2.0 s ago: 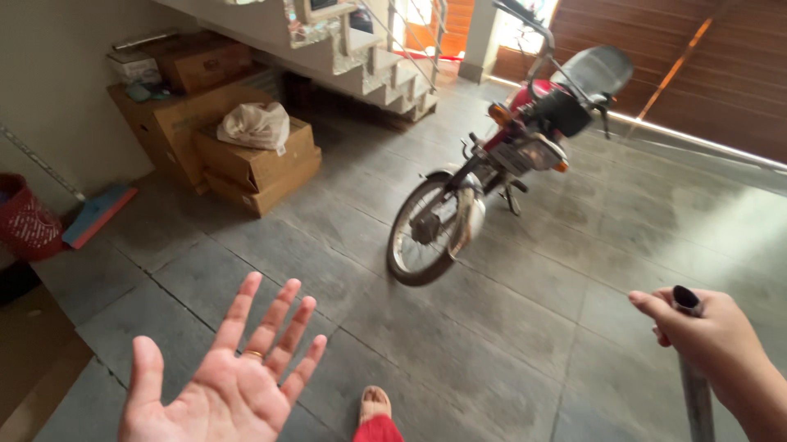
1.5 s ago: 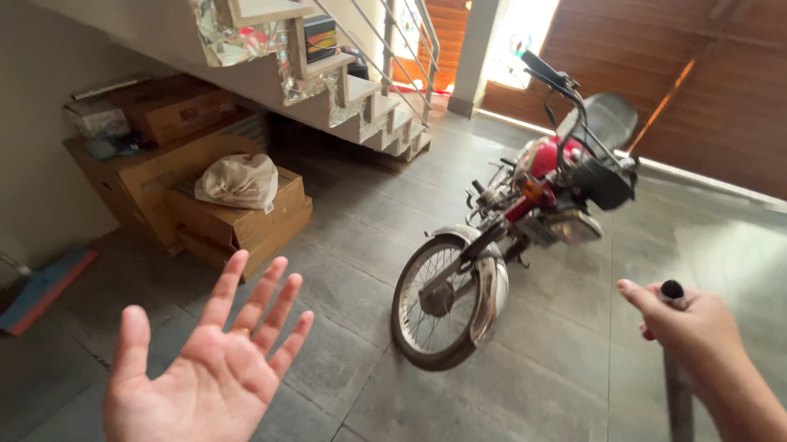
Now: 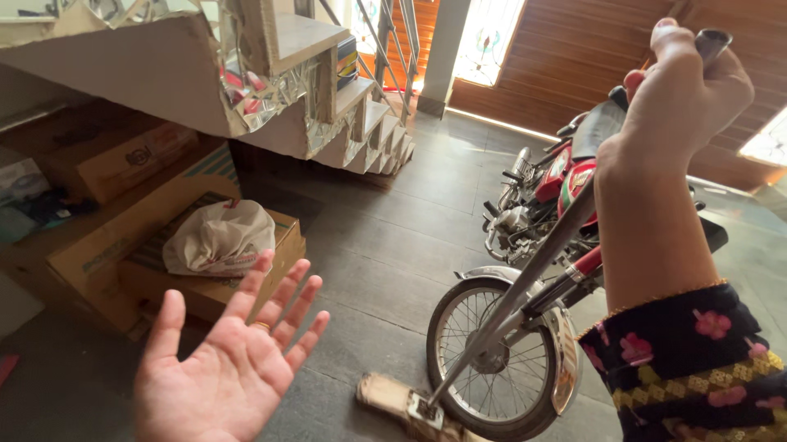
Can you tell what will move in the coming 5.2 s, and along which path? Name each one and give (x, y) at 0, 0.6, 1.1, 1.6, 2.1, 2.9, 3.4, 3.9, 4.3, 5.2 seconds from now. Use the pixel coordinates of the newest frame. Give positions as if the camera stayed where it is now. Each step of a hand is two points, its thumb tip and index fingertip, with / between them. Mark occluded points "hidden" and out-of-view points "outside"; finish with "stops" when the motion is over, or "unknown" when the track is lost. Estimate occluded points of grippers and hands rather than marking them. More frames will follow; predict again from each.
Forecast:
flat dust mop with metal handle: (529, 276) (523, 264) (513, 245) (434, 258) (498, 284) (567, 437) outside outside hidden hidden
left hand: (166, 287)/(273, 254) (186, 276)/(285, 249) (157, 280)/(263, 248) (177, 276)/(275, 247) (253, 269)/(339, 259) (340, 373)/(449, 369) outside outside outside outside
right hand: (676, 25)/(666, 56) outside/(668, 32) outside (503, 69)/(508, 105) (625, 133)/(620, 170) (730, 339)/(740, 394) outside unknown

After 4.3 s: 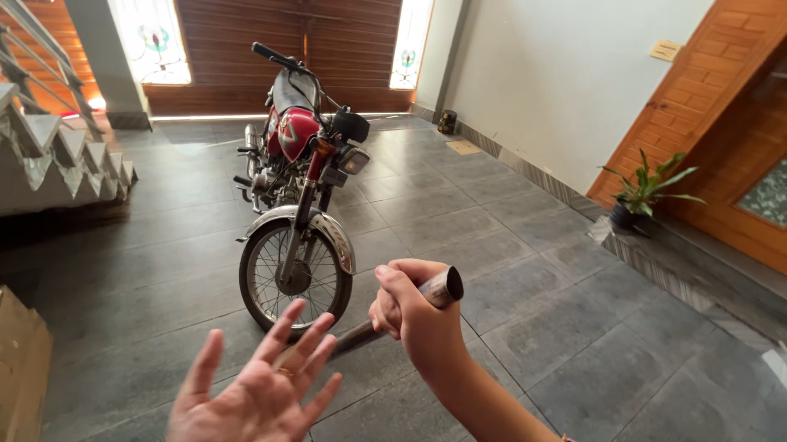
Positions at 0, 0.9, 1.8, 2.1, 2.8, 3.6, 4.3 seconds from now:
flat dust mop with metal handle: (357, 336) (497, 332) (578, 317) (636, 324) (672, 353) (607, 300) (583, 298)
left hand: (214, 325)/(300, 307) (361, 316)/(422, 309) (495, 278)/(509, 280) (560, 283)/(576, 289) (603, 311)/(622, 324) (518, 295)/(543, 297) (497, 276)/(525, 275)
right hand: (384, 266)/(402, 309) (525, 259)/(549, 298) (641, 250)/(663, 285) (719, 272)/(735, 310) (777, 332)/(776, 364) (677, 230)/(681, 262) (607, 228)/(614, 263)

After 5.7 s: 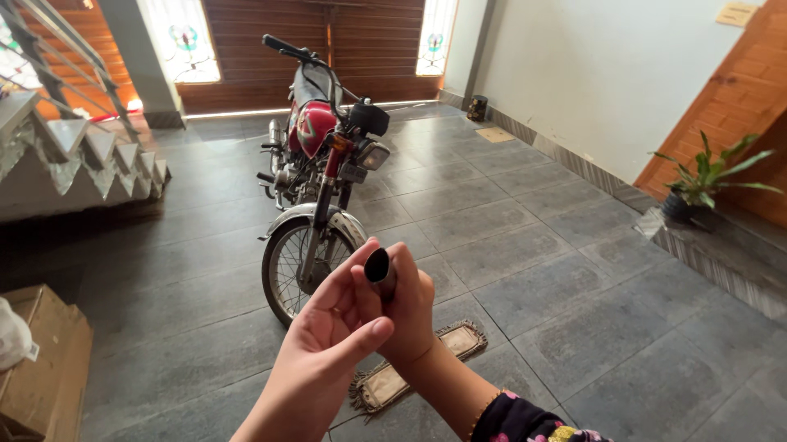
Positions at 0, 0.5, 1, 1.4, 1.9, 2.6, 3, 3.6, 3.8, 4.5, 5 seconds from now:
flat dust mop with metal handle: (387, 307) (404, 339) (455, 394) outside outside outside outside (449, 429) (435, 378) (448, 247) (458, 200)
left hand: (387, 327)/(372, 250) (374, 322)/(385, 284) (387, 341)/(422, 303) (454, 382)/(521, 387) outside outside outside (269, 424)/(372, 419) (270, 346)/(357, 337) (359, 189)/(412, 172) (393, 143)/(432, 127)
right hand: (355, 264)/(380, 277) (374, 300)/(396, 314) (460, 353)/(471, 360) outside outside outside outside outside (458, 423)/(434, 432) (474, 272)/(458, 278) (475, 218)/(463, 222)

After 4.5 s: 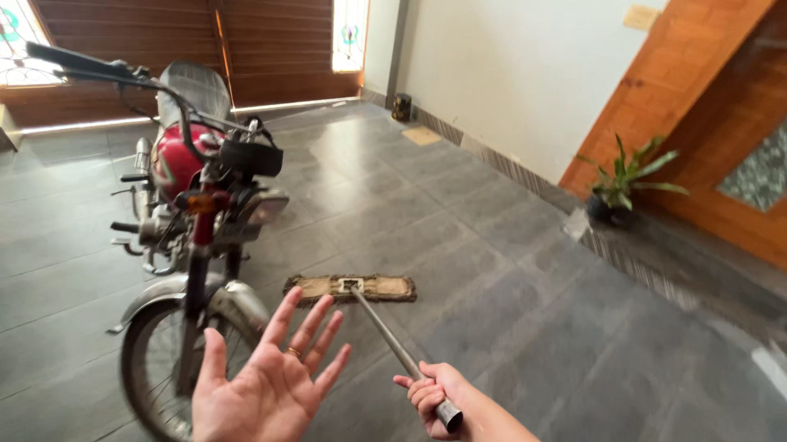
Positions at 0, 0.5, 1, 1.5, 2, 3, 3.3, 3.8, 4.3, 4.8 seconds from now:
flat dust mop with metal handle: (385, 331) (394, 237) (377, 203) (361, 147) (364, 117) (349, 87) (343, 78) (344, 71) (349, 62) (338, 52)
left hand: (207, 322)/(303, 288) (287, 192)/(346, 165) (290, 126)/(336, 114) (284, 96)/(319, 84) (293, 72)/(320, 58) (284, 33)/(306, 26) (277, 33)/(297, 26) (277, 25)/(295, 18) (286, 21)/(302, 15) (282, 10)/(298, 6)
right hand: (424, 366)/(403, 379) (418, 260)/(403, 267) (393, 229)/(381, 233) (375, 162)/(363, 168) (375, 125)/(367, 130) (357, 96)/(349, 99) (349, 86)/(342, 88) (351, 76)/(344, 79) (356, 68)/(351, 72) (346, 56)/(340, 57)

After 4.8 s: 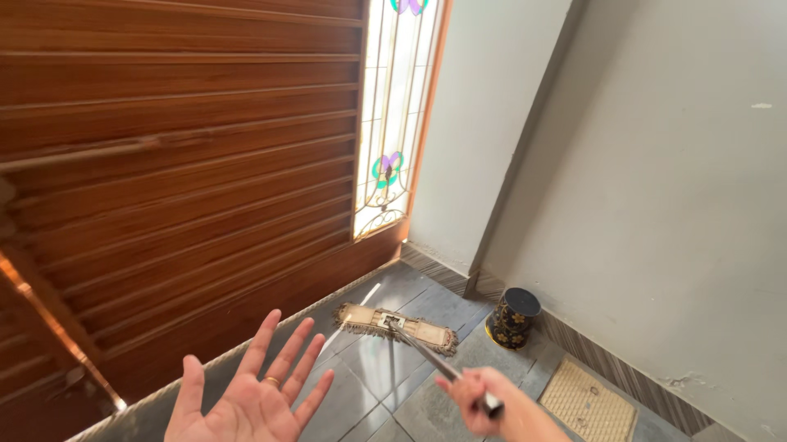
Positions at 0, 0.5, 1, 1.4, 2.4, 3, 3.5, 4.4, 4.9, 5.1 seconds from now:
flat dust mop with metal handle: (424, 352) (421, 302) (464, 337) (557, 405) outside outside outside hidden hidden hidden
left hand: (181, 353)/(279, 317) (245, 237)/(314, 228) (347, 244)/(404, 249) (439, 290)/(506, 306) (700, 408)/outside (709, 370)/outside outside outside outside outside
right hand: (460, 373)/(439, 380) (471, 299)/(454, 304) (556, 362)/(520, 361) outside unknown

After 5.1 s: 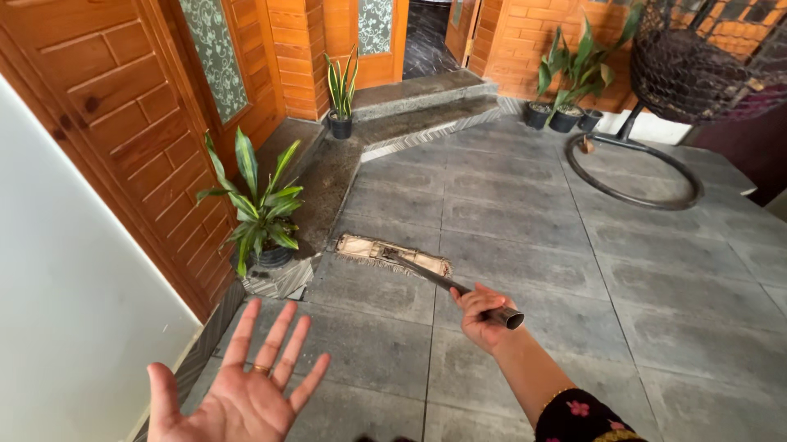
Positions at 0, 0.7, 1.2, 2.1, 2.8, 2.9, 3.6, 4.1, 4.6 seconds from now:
flat dust mop with metal handle: (433, 277) (415, 175) (409, 157) (398, 103) (438, 65) (448, 63) (493, 53) (513, 53) (554, 78)
left hand: (147, 357)/(260, 301) (255, 163)/(312, 136) (272, 128)/(317, 112) (301, 72)/(333, 68) (376, 38)/(406, 32) (390, 34)/(420, 28) (462, 24)/(480, 17) (500, 30)/(513, 23) (540, 39)/(557, 32)
right hand: (479, 285)/(454, 287) (437, 177)/(424, 181) (426, 167)/(418, 169) (416, 93)/(414, 98) (472, 31)/(457, 48) (477, 36)/(466, 48) (538, 37)/(522, 25) (551, 44)/(537, 31) (589, 78)/(562, 66)

